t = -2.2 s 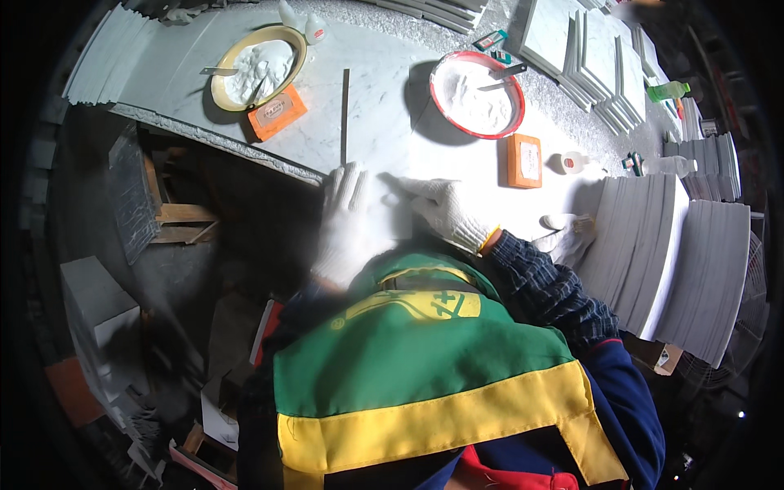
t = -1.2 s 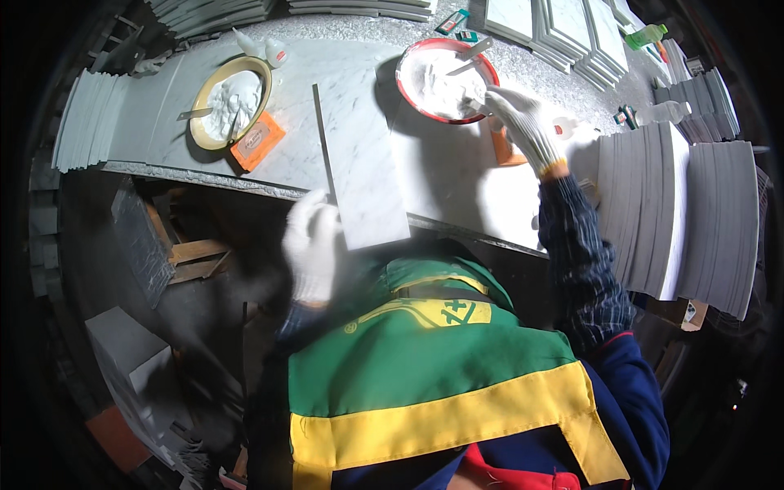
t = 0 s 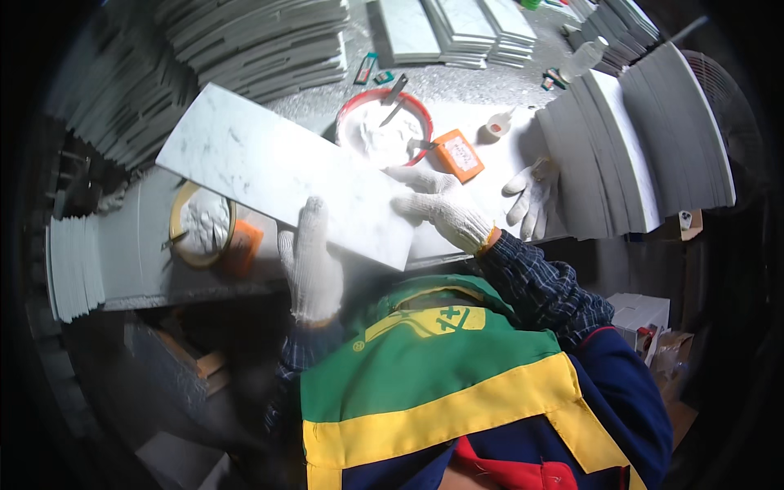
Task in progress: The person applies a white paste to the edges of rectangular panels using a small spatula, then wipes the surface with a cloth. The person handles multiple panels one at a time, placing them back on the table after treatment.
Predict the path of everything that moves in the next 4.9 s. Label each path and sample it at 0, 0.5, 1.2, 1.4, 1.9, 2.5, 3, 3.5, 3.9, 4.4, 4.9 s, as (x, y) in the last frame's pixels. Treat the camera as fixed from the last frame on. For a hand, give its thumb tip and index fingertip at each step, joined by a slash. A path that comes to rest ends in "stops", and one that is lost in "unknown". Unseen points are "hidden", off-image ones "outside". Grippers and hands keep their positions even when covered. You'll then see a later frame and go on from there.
white rectangular marble panel: (294, 175) (364, 161) (395, 181) (398, 180) (400, 180) (407, 187) (403, 196) (376, 228) (381, 237) stops
spare white knit glove with yellow cuff: (533, 195) (533, 195) (533, 195) (533, 195) (533, 195) (533, 195) (530, 183) (544, 198) (518, 222) (490, 208) (489, 210)
left hand: (315, 205)/(317, 191) (361, 179)/(367, 158) (393, 190)/(401, 173) (406, 193)/(410, 176) (422, 204)/(423, 187) (420, 210)/(425, 197) (407, 210)/(413, 200) (385, 249)/(392, 238) (398, 260)/(402, 250) (383, 253)/(391, 263) (381, 254)/(392, 272)
right hand: (397, 204)/(389, 181) (454, 173)/(451, 142) (483, 160)/(476, 142) (489, 156)/(478, 145) (502, 162)/(490, 154) (475, 169)/(486, 179) (520, 190)/(539, 190) (556, 202)/(548, 200) (538, 222)/(524, 213) (505, 232)/(507, 205) (500, 216)/(516, 206)

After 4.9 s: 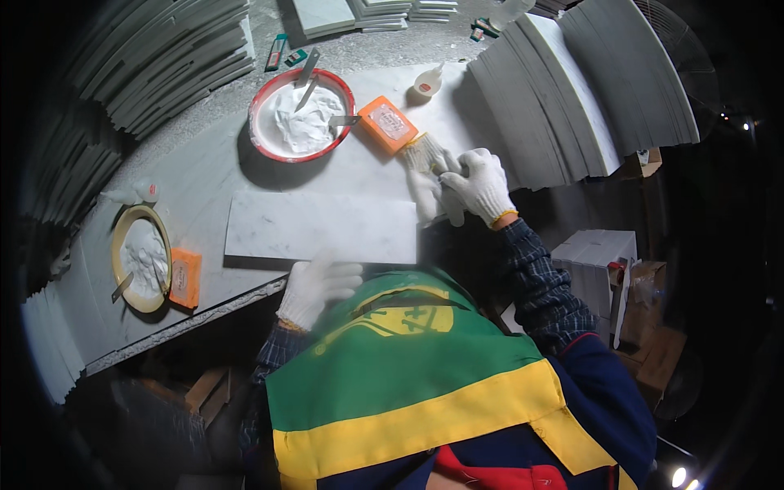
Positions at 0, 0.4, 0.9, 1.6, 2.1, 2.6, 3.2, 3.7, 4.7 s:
spare white knit glove with yellow cuff: (431, 175) (458, 153) (367, 192) (384, 200) (411, 179) (440, 181) (428, 187) (370, 194) (347, 188)
left hand: (325, 246)/(341, 262) (335, 247)/(350, 267) stops
right hand: (444, 179)/(460, 165) (457, 179)/(467, 167) (396, 217)/(388, 210) (401, 224)/(402, 221) (427, 200)/(425, 193) (457, 178)/(441, 180) (446, 179)/(434, 186) (385, 217)/(380, 215) (375, 207)/(368, 205)

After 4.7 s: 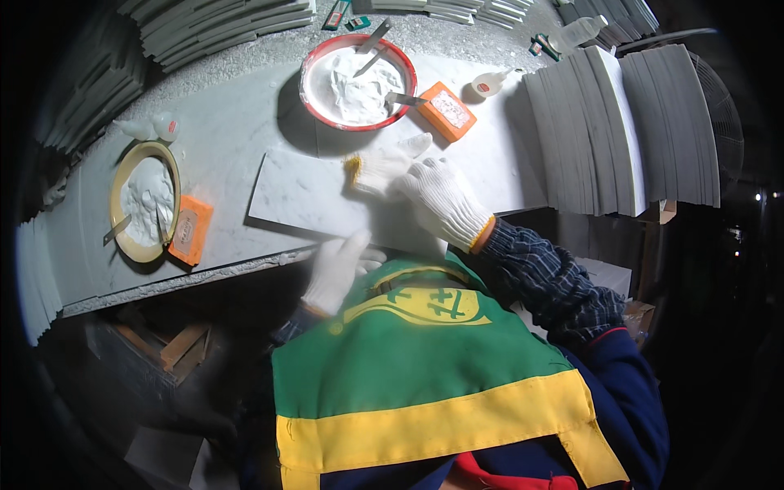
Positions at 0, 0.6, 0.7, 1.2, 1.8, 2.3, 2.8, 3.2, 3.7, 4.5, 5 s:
spare white knit glove with yellow cuff: (387, 169) (506, 171) (511, 173) (501, 186) (376, 213) (307, 192) (314, 197) (316, 196) (305, 182) stops
left hand: (362, 227)/(374, 252) (361, 231)/(367, 258) (360, 233)/(364, 259) (355, 230)/(356, 259) (341, 223)/(339, 191) (282, 202)/(271, 171) (280, 199)/(275, 189) (289, 197)/(281, 182) (180, 197)/(167, 174) (115, 133)/(115, 125) (105, 143)/(104, 138)
right hand: (410, 194)/(403, 191) (514, 191)/(509, 178) (521, 190)/(516, 176) (515, 196)/(509, 185) (413, 218)/(403, 192) (400, 133)/(381, 108) (408, 218)/(393, 208) (418, 198)/(417, 190) (418, 185)/(414, 176) (405, 174)/(404, 165) (406, 177)/(407, 168)

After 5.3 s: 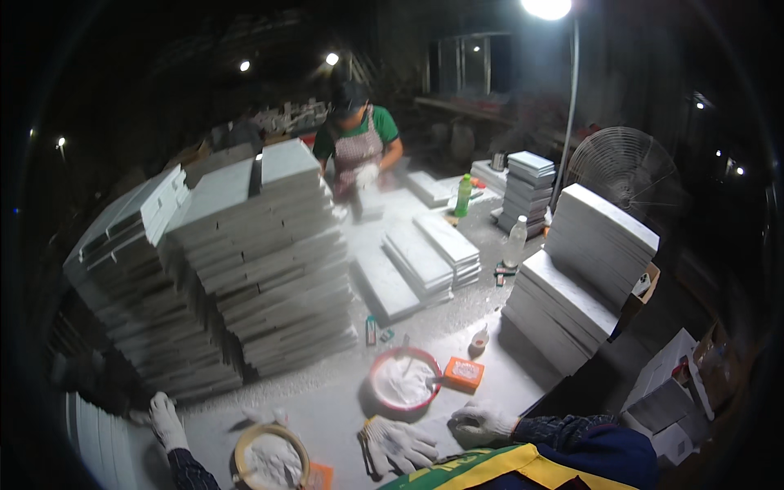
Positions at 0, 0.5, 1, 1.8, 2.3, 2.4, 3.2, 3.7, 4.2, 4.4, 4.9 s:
spare white knit glove with yellow cuff: (397, 445) (397, 445) (397, 445) (397, 445) (397, 445) (397, 445) (456, 431) (457, 425) (448, 419) stops
white marker pen: hidden (260, 475) (443, 433) (562, 388) (519, 408) (508, 410) (520, 398) (493, 416) (477, 398) stops
left hand: (166, 403)/(162, 397) outside/(231, 479) (418, 449)/(411, 440) (427, 454)/(420, 454) (349, 453)/(343, 450) (351, 456)/(353, 455) (444, 427)/(439, 418) (457, 465)/(452, 455) (466, 457)/(463, 447) (466, 455)/(460, 447) (469, 458)/(467, 450)
right hand: (460, 429)/(455, 419) (484, 432)/(467, 421) (487, 435)/(476, 413) (560, 382)/(548, 386) (513, 406)/(505, 408) (503, 410)/(495, 412) (516, 395)/(507, 395) (477, 427)/(473, 421) (463, 408)/(464, 403) (465, 407)/(470, 406) (465, 408)/(465, 402)

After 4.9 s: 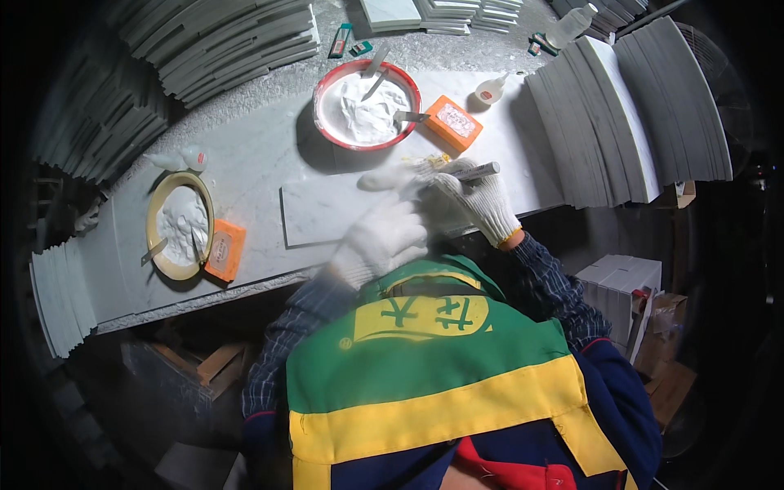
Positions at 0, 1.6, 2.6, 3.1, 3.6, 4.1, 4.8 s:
white marker pen: (461, 175) (444, 178) (451, 169) (448, 163) (457, 158) (452, 185) (461, 166)
right hand: (438, 177)/(440, 169) (430, 175)/(433, 170) (431, 180)/(427, 168) (423, 181)/(421, 170) (431, 176)/(430, 161) (448, 194)/(433, 178) (454, 171)/(440, 168)

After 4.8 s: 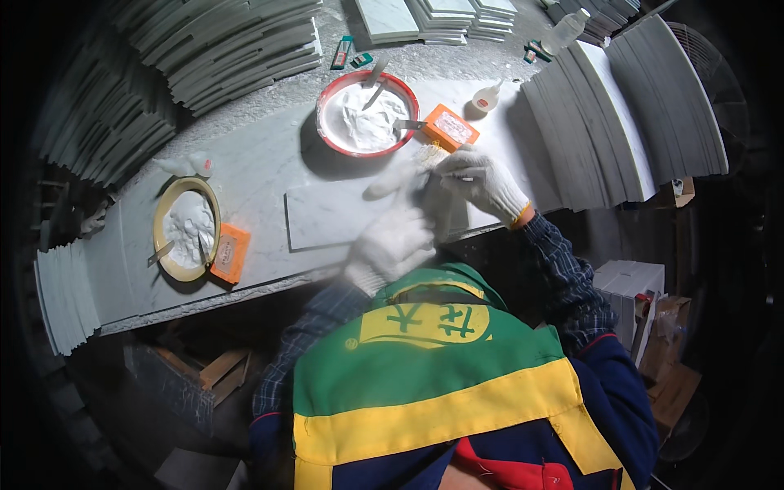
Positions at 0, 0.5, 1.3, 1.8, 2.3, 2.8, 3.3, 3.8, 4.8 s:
white marker pen: (459, 173) (463, 171) (456, 170) (442, 188) (445, 187) (459, 168) (448, 166) (454, 159) (461, 160)
right hand: (453, 177)/(439, 175) (441, 189)/(434, 179) (444, 177)/(431, 173) (434, 195)/(426, 184) (435, 189)/(425, 181) (442, 182)/(435, 174) (432, 184)/(437, 175) (442, 169)/(441, 164) (440, 178)/(442, 167)

